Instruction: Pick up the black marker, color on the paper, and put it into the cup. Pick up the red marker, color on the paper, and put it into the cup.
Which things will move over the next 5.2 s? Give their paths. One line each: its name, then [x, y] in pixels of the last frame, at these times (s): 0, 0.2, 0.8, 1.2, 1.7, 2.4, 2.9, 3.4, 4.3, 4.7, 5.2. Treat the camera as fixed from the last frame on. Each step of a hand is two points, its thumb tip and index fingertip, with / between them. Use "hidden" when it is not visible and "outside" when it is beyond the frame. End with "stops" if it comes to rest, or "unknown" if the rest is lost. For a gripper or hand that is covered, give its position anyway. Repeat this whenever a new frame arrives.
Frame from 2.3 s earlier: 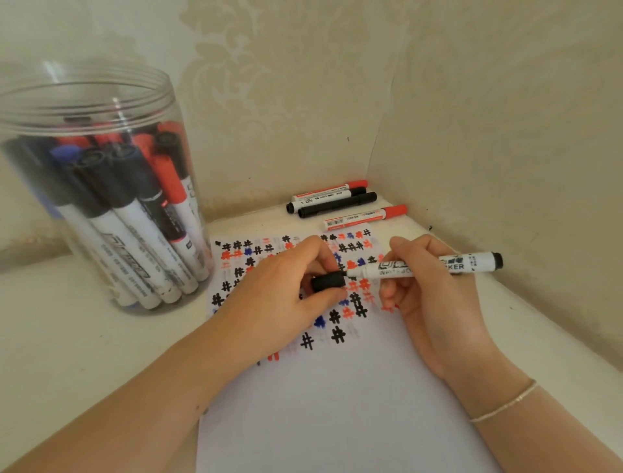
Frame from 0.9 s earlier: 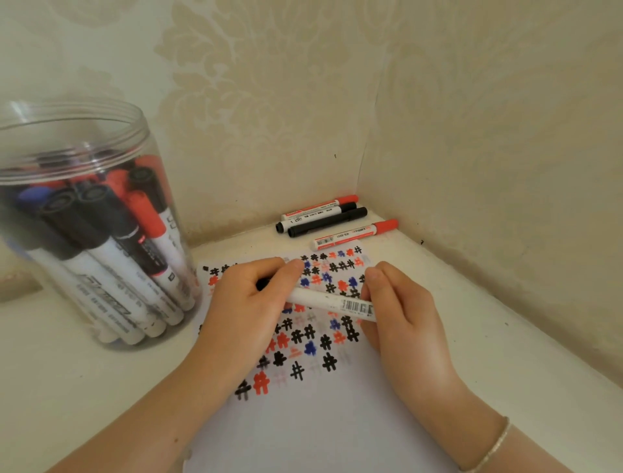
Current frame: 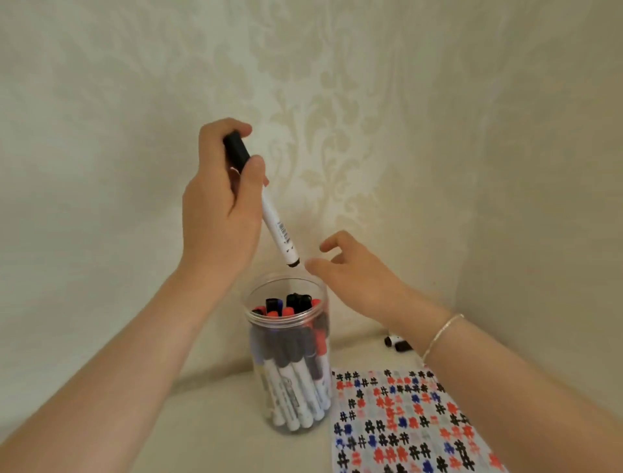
white marker with black cap: [265, 203] [253, 242] [303, 294] [305, 305] hidden hidden hidden hidden hidden hidden hidden
white marker with red cap: [464, 354] [464, 354] [464, 354] [464, 354] [464, 354] [437, 300] [470, 283] [482, 297] [527, 425] [526, 420] [534, 423]
clear plastic jar of markers: [290, 353] [288, 353] [289, 366] [296, 355] [295, 347] stops
left hand: [252, 156]/[250, 129] [248, 181]/[256, 162] [330, 260]/[333, 250] [308, 300]/[295, 298] [352, 244]/[346, 256] [433, 290]/[422, 272] [461, 306]/[472, 320] [479, 318]/[475, 340] [458, 442]/[439, 432] stops
right hand: [310, 260]/[313, 246] [315, 291]/[293, 265] [321, 312]/[292, 282] [328, 296]/[318, 270] [417, 336]/[400, 321] [430, 287]/[440, 287] [417, 284]/[451, 297] [433, 288]/[457, 308] [476, 432]/[487, 442] [477, 433]/[494, 447] [477, 433]/[499, 452]

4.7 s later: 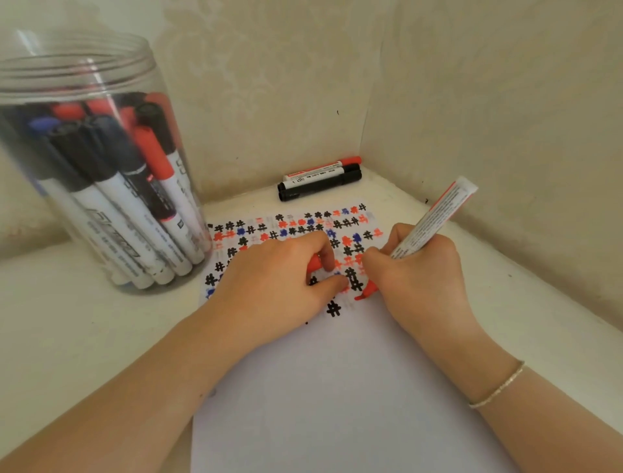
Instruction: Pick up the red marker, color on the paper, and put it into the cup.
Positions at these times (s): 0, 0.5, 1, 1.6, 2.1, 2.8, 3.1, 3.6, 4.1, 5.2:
white marker with red cap: [419, 237] [423, 239] [422, 237] [431, 234] [401, 240] [359, 249] [358, 190] hidden hidden hidden
clear plastic jar of markers: [109, 168] [109, 168] [109, 168] [109, 168] [109, 168] [109, 168] [109, 168] [109, 168] [78, 169] [56, 154]
left hand: [351, 271]/[332, 264] [350, 272]/[333, 265] [350, 270]/[333, 264] [349, 261]/[338, 234] [357, 266]/[367, 249] [338, 220]/[331, 275] [342, 156]/[328, 183] unknown
right hand: [370, 257]/[386, 265] [370, 257]/[390, 270] [369, 256]/[391, 269] [397, 209]/[390, 224] [369, 224]/[391, 247] [389, 204]/[384, 247] [391, 162]/[389, 194] outside [126, 35]/outside [125, 27]/outside

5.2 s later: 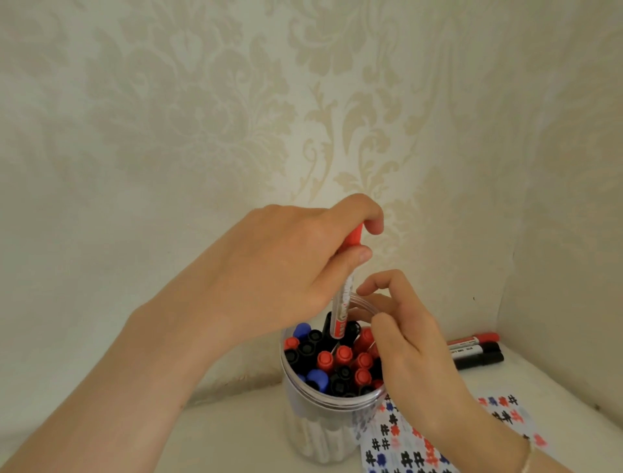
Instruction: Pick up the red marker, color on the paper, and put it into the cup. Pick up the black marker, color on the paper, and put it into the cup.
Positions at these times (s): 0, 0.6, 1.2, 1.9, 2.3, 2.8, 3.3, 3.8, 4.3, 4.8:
white marker with red cap: [346, 281] [340, 264] [340, 282] [322, 279] [336, 281] [336, 324] [326, 321] [328, 316] stops
all-black marker: [477, 361] [477, 361] [477, 361] [477, 361] [477, 361] [477, 361] [477, 361] [440, 367] [453, 321] [471, 317]
clear plastic jar of markers: [331, 380] [339, 383] [334, 383] [328, 377] [331, 379] [337, 378] [315, 358] stops
left hand: [377, 245]/[386, 228] [363, 227]/[377, 206] [367, 238]/[382, 223] [353, 234]/[359, 227] [369, 244]/[378, 237] [349, 312]/[348, 296] [325, 288]/[337, 295] [447, 279]/[475, 268] [441, 305]/[441, 266] [473, 323]/[459, 331]
right hand: [373, 311]/[356, 297] [368, 342]/[319, 343] [363, 346]/[349, 358] [332, 325]/[301, 327] [329, 335]/[319, 356] [331, 334]/[318, 334] [356, 276]/[343, 283] [459, 358]/[433, 339] [445, 326]/[442, 328] [476, 332]/[482, 320]

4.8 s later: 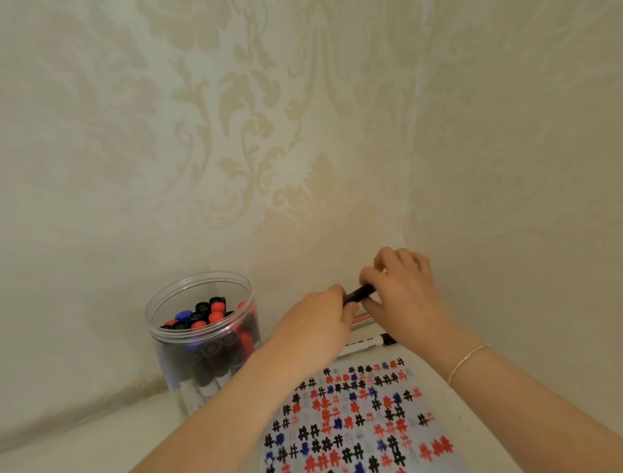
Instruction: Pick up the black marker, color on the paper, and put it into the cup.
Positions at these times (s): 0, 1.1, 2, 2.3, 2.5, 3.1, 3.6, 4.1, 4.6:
all-black marker: [358, 294] [434, 276] [452, 400] [445, 396] [447, 404] [453, 399] [490, 412] [446, 420] [421, 419]
left hand: [359, 298]/[351, 307] [394, 322]/[360, 323] [383, 442]/[406, 450] [383, 441]/[406, 453] [385, 440]/[406, 450] [384, 441]/[405, 448] [386, 437]/[406, 446] [396, 436]/[397, 445] [407, 439]/[392, 455]
right hand: [368, 306]/[371, 295] [399, 257]/[387, 272] [404, 421]/[424, 433] [406, 420]/[427, 435] [394, 426]/[417, 438] [406, 423]/[425, 433] [419, 392]/[431, 405] [419, 406]/[427, 425] [426, 389]/[417, 399]

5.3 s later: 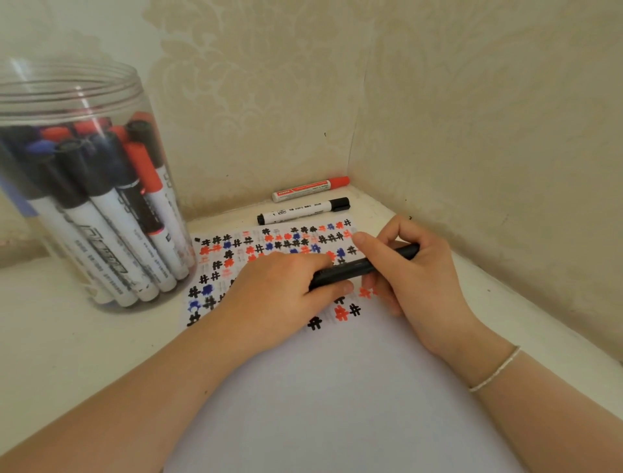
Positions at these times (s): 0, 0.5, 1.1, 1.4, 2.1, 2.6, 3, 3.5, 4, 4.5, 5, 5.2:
all-black marker: [360, 266] [357, 272] outside outside [103, 102] hidden hidden hidden hidden hidden hidden hidden
white marker with black cap: [303, 212] [303, 212] [303, 212] [303, 212] [303, 212] [282, 214] [317, 83] [391, 53] [452, 147] [419, 241] [414, 238] [419, 242]
right hand: [357, 229]/[380, 257] [352, 232]/[372, 272] outside [113, 99]/[94, 98] [109, 72]/[92, 90] [301, 202]/[282, 196] [311, 82]/[324, 76] [312, 79]/[351, 97] [384, 144]/[385, 155] [376, 259]/[390, 262] [372, 262]/[396, 269] [372, 264]/[379, 265]

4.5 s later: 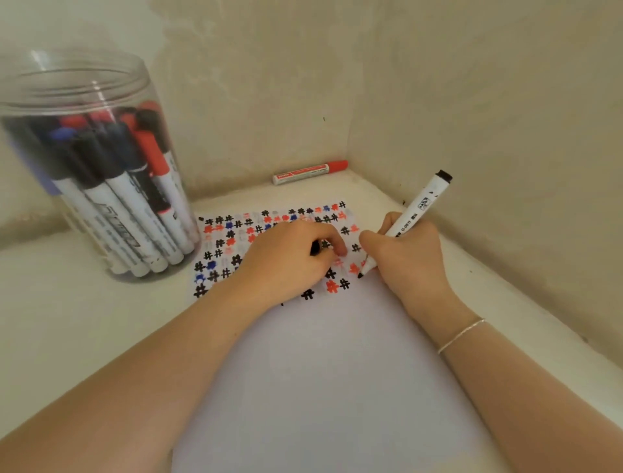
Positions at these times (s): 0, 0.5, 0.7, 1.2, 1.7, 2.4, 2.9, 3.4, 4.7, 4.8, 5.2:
white marker with black cap: [405, 223] [400, 221] [404, 224] [400, 223] [395, 223] [399, 225] [367, 225] [340, 225] hidden hidden hidden
left hand: [324, 247]/[348, 253] [325, 250]/[348, 255] [326, 249]/[347, 255] [326, 249]/[348, 253] [327, 248]/[347, 252] [331, 244]/[343, 194] [343, 246]/[347, 221] [320, 210]/[327, 225] unknown
right hand: [366, 239]/[378, 242] [362, 242]/[383, 249] [362, 244]/[368, 244] [359, 244]/[366, 249] [362, 245]/[378, 250] [379, 206]/[392, 222] [407, 181]/[375, 214] [356, 214]/[364, 222] outside outside [148, 92]/[48, 50]

